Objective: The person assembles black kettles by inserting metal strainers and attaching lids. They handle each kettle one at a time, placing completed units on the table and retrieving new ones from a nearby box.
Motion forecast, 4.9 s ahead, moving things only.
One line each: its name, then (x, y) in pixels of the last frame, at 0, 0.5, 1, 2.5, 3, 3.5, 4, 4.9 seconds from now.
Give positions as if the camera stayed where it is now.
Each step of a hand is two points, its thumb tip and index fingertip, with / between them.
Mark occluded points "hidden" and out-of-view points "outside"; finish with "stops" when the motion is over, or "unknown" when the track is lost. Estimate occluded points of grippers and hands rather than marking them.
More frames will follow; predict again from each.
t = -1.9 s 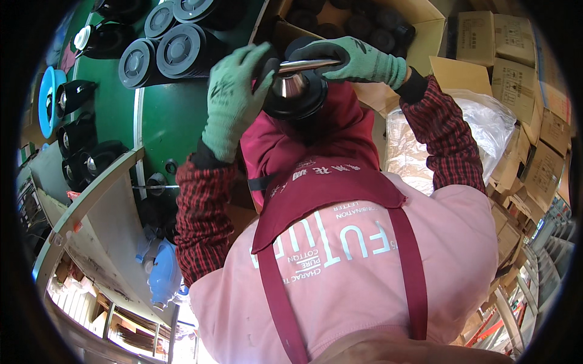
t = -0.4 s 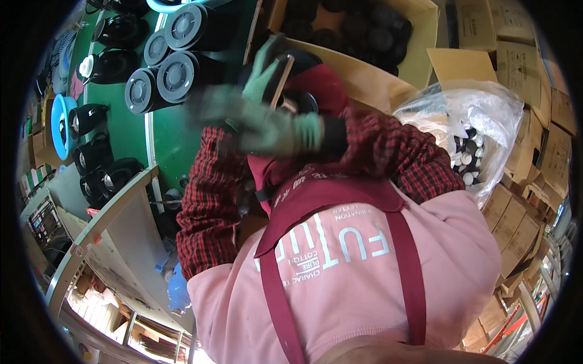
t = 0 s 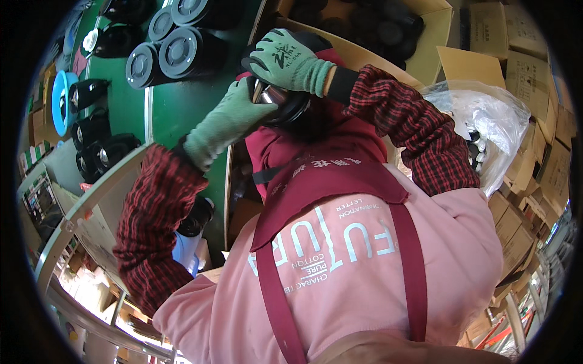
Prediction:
metal T-handle wrench: (268, 91) (286, 89) (283, 93) (173, 49) stops
black kettle: (291, 107) (291, 107) (291, 107) (179, 127) (179, 120) (174, 119) (188, 116) (197, 112)
left hand: (270, 100)/(269, 84) (266, 99)/(277, 81) (283, 88)/(292, 79) (212, 120)/(201, 103) (182, 131)/(174, 127) (205, 140)/(185, 121) (206, 134)/(187, 120) (211, 122)/(192, 117)
right hand: (253, 73)/(258, 64) (305, 98)/(314, 91) (283, 119)/(291, 127) (218, 128)/(190, 99) (232, 9)/(226, 13) outside outside outside

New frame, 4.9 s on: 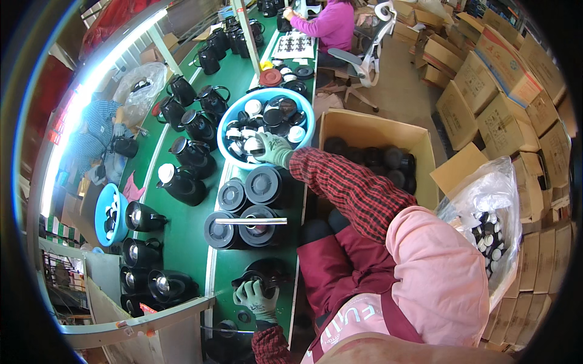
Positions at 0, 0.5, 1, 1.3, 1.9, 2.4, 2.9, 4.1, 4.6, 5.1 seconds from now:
black kettle: (265, 276) (265, 273) (258, 280) (264, 275) (265, 273) (264, 274) (264, 275) (189, 248) (180, 222) (180, 222)
black kettle lid: (258, 146) (317, 212) (284, 308) (244, 293) (255, 281) (264, 278) (257, 279) hidden (161, 216) (161, 216)
black kettle: (170, 287) (170, 287) (170, 287) (170, 287) (170, 287) (170, 287) (170, 287) (170, 287) (162, 279) (246, 300)
left hand: (274, 285)/(259, 280) (281, 283)/(262, 272) (305, 316)/(279, 289) (265, 293)/(231, 274) (257, 291)/(237, 256) (261, 280)/(254, 259) (266, 294)/(250, 260) (173, 254)/(174, 232) (179, 262)/(161, 260) (246, 324)/(242, 314)
right hand: (253, 160)/(257, 134) (330, 215)/(322, 198) (294, 301)/(298, 289) (279, 288)/(278, 265) (279, 283)/(279, 269) (278, 284)/(277, 270) (279, 282)/(278, 270) (295, 294)/(286, 286) (310, 287)/(303, 283) (287, 305)/(260, 292)

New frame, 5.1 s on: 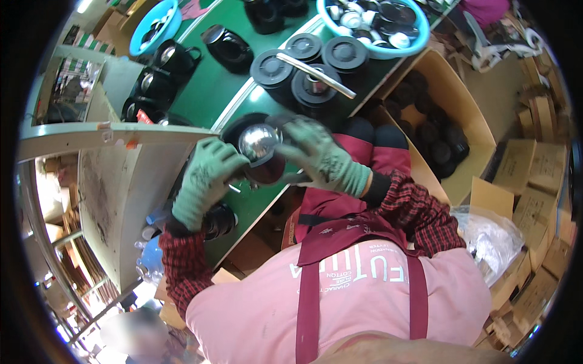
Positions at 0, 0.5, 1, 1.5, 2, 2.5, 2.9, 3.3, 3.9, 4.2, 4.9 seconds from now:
black kettle: (256, 150) (322, 159) (312, 168) (301, 166) (296, 166) (312, 168) (327, 172) (331, 176) (331, 178) (335, 181) (339, 186)
round black base cap: (344, 53) (344, 53) (344, 53) (344, 53) (345, 44) (372, 160) (390, 154) (390, 163) (392, 172) (391, 171) (386, 172)
left hand: (238, 176)/(243, 163) (282, 195)/(279, 171) (300, 170)/(295, 150) (304, 187)/(293, 166) (299, 194)/(285, 175) (292, 195)/(291, 179) (288, 183)/(282, 155) (300, 177)/(294, 154) (300, 179)/(301, 156) (308, 183)/(307, 158) (312, 187)/(309, 157)
right hand: (291, 179)/(277, 149) (368, 181)/(375, 159) (364, 186)/(358, 153) (370, 78)/(372, 38) (350, 52)/(337, 21) (364, 208)/(364, 126) (388, 156)/(371, 124) (395, 159)/(370, 127) (389, 174)/(379, 142) (388, 159)/(369, 136) (372, 166)/(364, 140)

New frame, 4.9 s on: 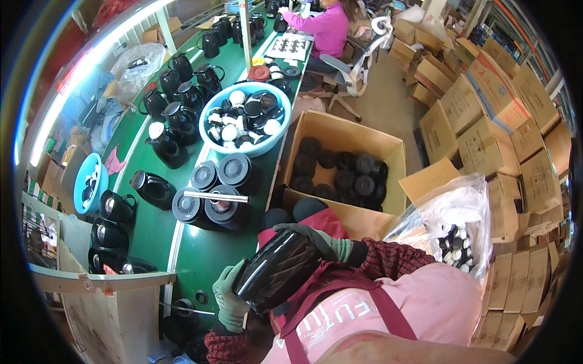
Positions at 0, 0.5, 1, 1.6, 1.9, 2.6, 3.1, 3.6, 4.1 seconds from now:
metal T-handle wrench: (219, 199) (219, 199) (219, 199) (219, 199) (219, 199) (219, 199) (219, 199) (223, 192) (298, 226)
black kettle: (278, 270) (278, 260) (310, 213) (310, 242) (316, 254) (309, 251) (308, 254) (304, 249) (304, 249)
left hand: (257, 282)/(242, 261) (256, 275)/(244, 258) (295, 264)/(258, 232) (324, 265)/(301, 253) (326, 278)/(309, 262) (322, 277)/(306, 254) (306, 269)/(285, 242) (285, 255)/(265, 232) (285, 222)/(287, 216)
right hand: (293, 241)/(277, 226) (302, 224)/(283, 215) (305, 229)/(302, 209) (323, 216)/(299, 220) (327, 229)/(301, 237) (334, 225)/(307, 232) (306, 237)/(294, 222) (239, 200)/(234, 183) (306, 229)/(299, 216)

